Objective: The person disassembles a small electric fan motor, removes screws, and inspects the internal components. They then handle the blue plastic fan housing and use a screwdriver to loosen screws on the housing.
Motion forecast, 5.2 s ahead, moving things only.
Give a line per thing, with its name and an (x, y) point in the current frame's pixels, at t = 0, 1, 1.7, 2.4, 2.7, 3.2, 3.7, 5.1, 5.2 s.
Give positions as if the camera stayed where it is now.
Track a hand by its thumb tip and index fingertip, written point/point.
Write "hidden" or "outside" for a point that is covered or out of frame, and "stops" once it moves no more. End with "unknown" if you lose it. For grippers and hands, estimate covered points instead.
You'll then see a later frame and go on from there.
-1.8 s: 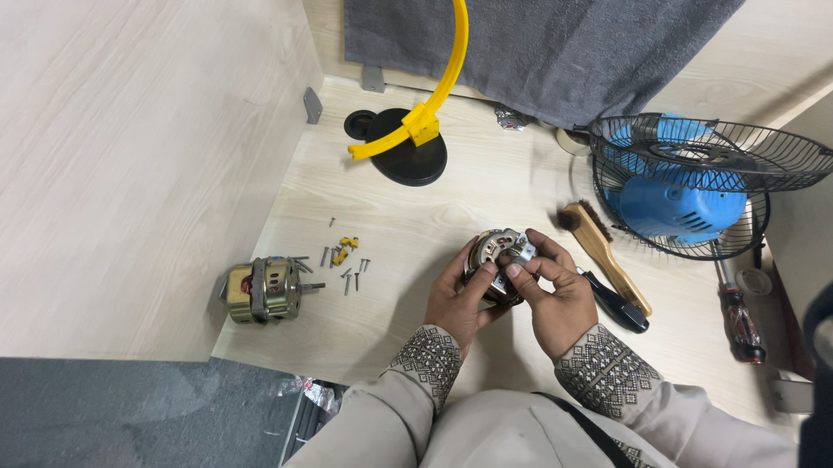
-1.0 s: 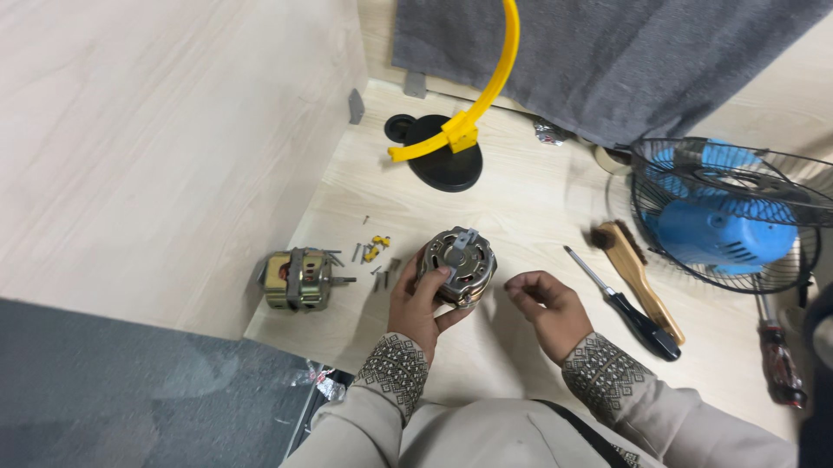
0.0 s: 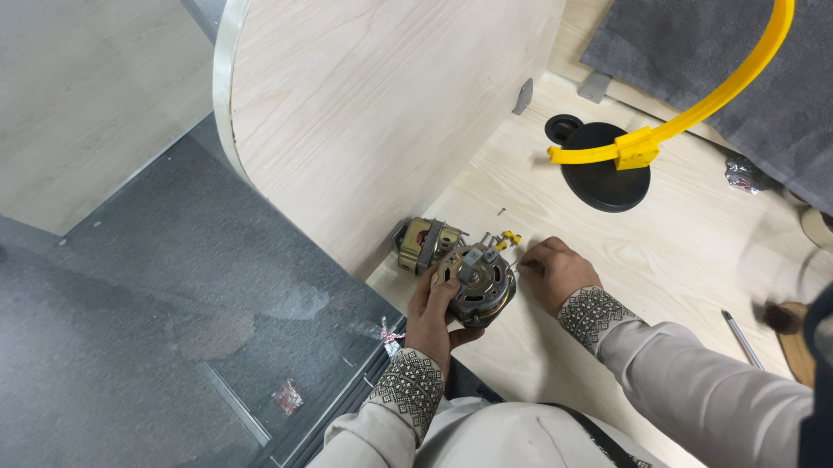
round metal fan motor with bracket: (475, 283) (715, 316) (729, 323) (733, 324) stops
small metal screw: (517, 264) (745, 342) (751, 352) (745, 354) (747, 354) (738, 356) (741, 353) hidden hidden
left hand: (453, 281)/(444, 261) (721, 322)/(698, 283) (744, 337)/(717, 291) (741, 354)/(718, 288) (741, 356)/(720, 288) (746, 358)/(718, 286) (749, 358)/(724, 287) (768, 355)/(734, 289) (751, 354)/(722, 292)
right hand: (525, 270)/(528, 264) (753, 352)/(760, 340) (767, 366)/(763, 351) (761, 368)/(759, 355) (759, 364)/(759, 354) (750, 363)/(748, 354) (751, 364)/(752, 352) (753, 355)/(744, 359) (754, 356)/(746, 358)

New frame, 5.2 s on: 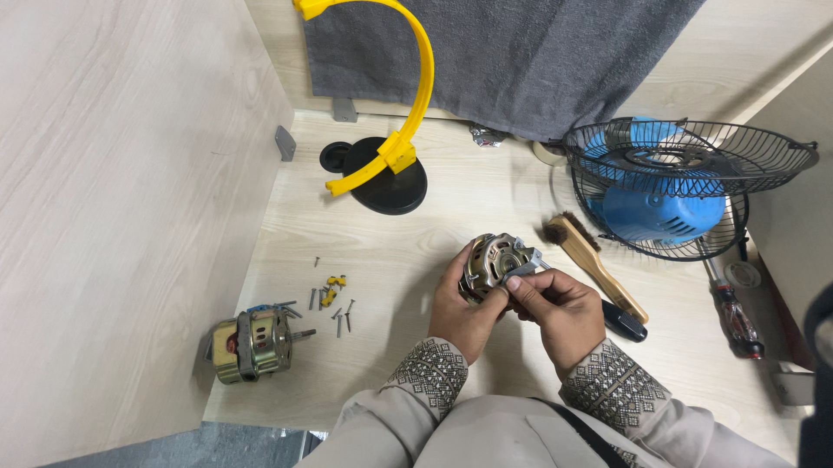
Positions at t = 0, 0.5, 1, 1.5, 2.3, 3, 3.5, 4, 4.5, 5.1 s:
black-handled screwdriver: (609, 313) (609, 313) (609, 313) (609, 313) (609, 313) (609, 313) (609, 313) (609, 313) (609, 313) (578, 296)
right hand: (515, 285)/(514, 288) (533, 276)/(520, 280) (530, 275)/(520, 287) (533, 275)/(523, 285) (530, 284)/(521, 276) (516, 299)/(514, 276) (519, 297)/(515, 285) (518, 292)/(518, 287) (520, 295)/(518, 282) (573, 314)/(593, 284)

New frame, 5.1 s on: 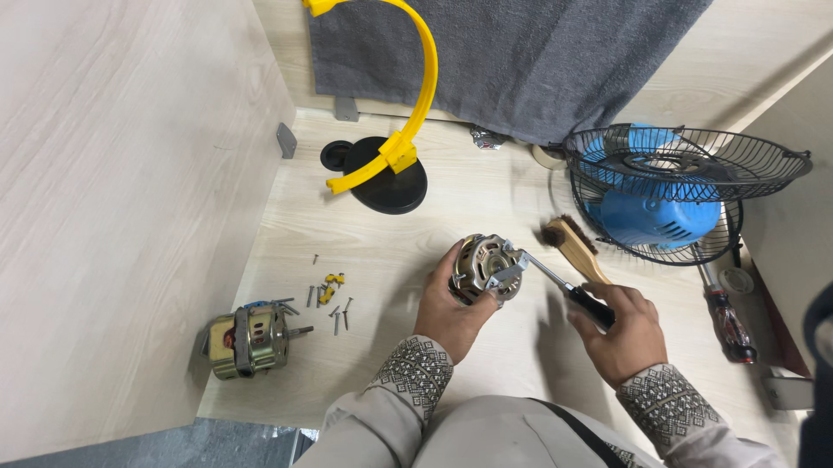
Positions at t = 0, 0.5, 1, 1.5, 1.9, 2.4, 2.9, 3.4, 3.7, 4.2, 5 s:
round metal fan motor with bracket: (484, 269) (437, 262) (438, 266) (440, 266) (446, 263) (442, 264) (436, 268) (429, 268) (429, 272) (429, 272) (423, 276)
black-handled screwdriver: (577, 295) (586, 318) (555, 324) (558, 319) (562, 321) (558, 324) (553, 318) (545, 311) (545, 307) (546, 312) (539, 301)
left hand: (498, 295)/(465, 241) (452, 295)/(419, 232) (452, 304)/(429, 237) (453, 306)/(434, 237) (455, 303)/(444, 231) (453, 305)/(437, 233) (446, 308)/(430, 237) (442, 306)/(421, 236) (440, 310)/(424, 242) (442, 309)/(423, 241) (438, 310)/(411, 246)
right hand: (569, 316)/(589, 287) (608, 353)/(606, 324) (582, 351)/(569, 318) (583, 350)/(571, 309) (588, 323)/(578, 321) (587, 316)/(580, 316) (589, 313)/(587, 314) (584, 313)/(584, 308) (593, 295)/(591, 310) (586, 302)/(595, 317) (581, 286)/(583, 296)

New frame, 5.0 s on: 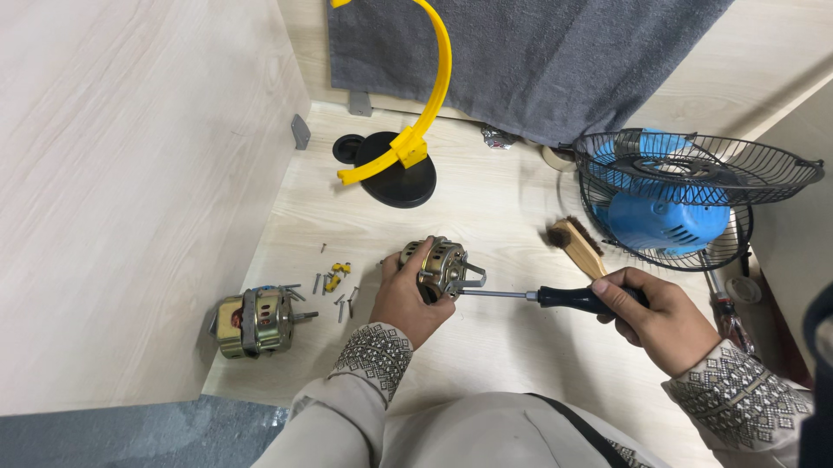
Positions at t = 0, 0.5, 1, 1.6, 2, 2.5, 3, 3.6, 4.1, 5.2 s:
right hand: (593, 285)/(595, 297) (594, 308)/(598, 302) (598, 290)/(594, 294) (596, 311)/(594, 295) (603, 292)/(598, 295) (593, 307)/(593, 293) (595, 307)/(594, 302) (589, 294)/(587, 318) (602, 299)/(594, 308) (606, 288)/(602, 309)

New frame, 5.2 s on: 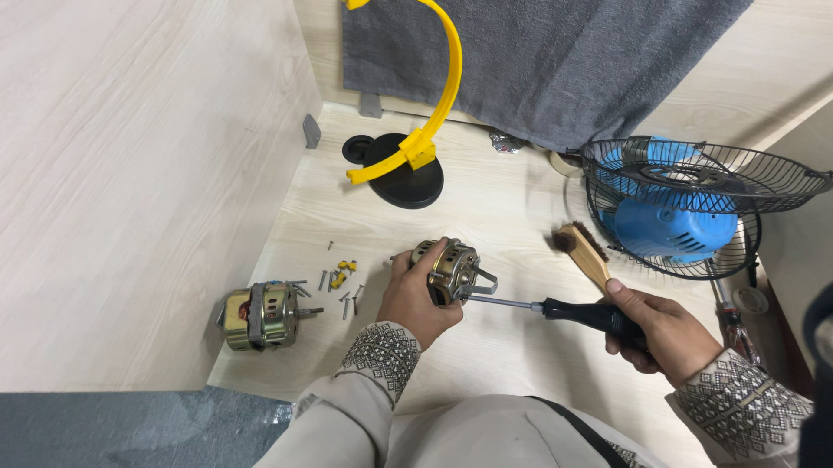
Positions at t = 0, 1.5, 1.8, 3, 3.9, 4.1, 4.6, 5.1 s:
right hand: (612, 294)/(607, 315) (612, 288)/(603, 296) (605, 302)/(599, 299) (589, 311)/(589, 288) (594, 320)/(603, 289) (604, 298)/(603, 284) (597, 297)/(599, 306) (605, 291)/(601, 303)

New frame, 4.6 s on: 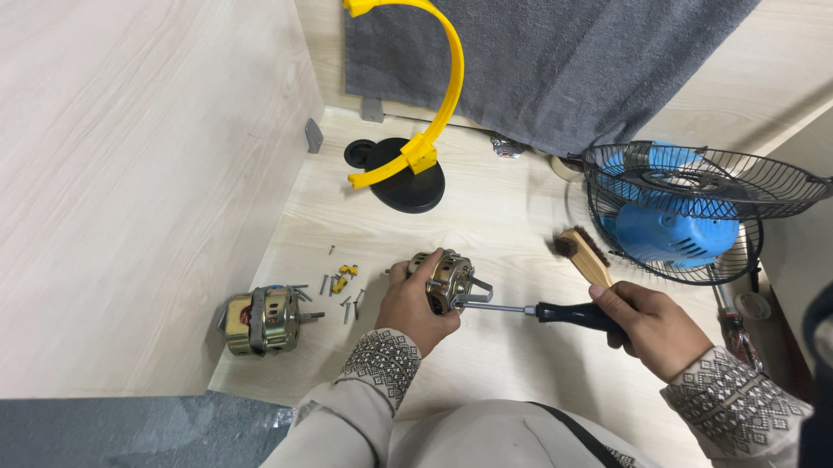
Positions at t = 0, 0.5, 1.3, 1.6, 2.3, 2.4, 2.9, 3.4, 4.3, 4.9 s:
round metal fan motor with bracket: (444, 281) (441, 280) (432, 266) (436, 267) (437, 272) (442, 275) (448, 267) (444, 262) (473, 271) (475, 269)
black-handled screwdriver: (551, 312) (549, 309) (548, 304) (549, 294) (551, 295) (555, 289) (560, 293) (549, 312) (552, 300) (570, 302)
left hand: (456, 320)/(438, 249) (456, 317)/(434, 250) (453, 302)/(425, 241) (456, 304)/(429, 242) (458, 308)/(430, 247) (461, 309)/(437, 249) (463, 305)/(444, 238) (456, 298)/(433, 233) (496, 294)/(465, 251) (497, 302)/(469, 239)
right hand: (597, 302)/(599, 310) (605, 296)/(602, 308) (585, 333)/(592, 305) (598, 290)/(593, 296) (601, 326)/(598, 288) (609, 317)/(598, 277) (603, 278)/(595, 297) (583, 338)/(584, 322) (559, 335)/(585, 322) (662, 239)/(775, 223)

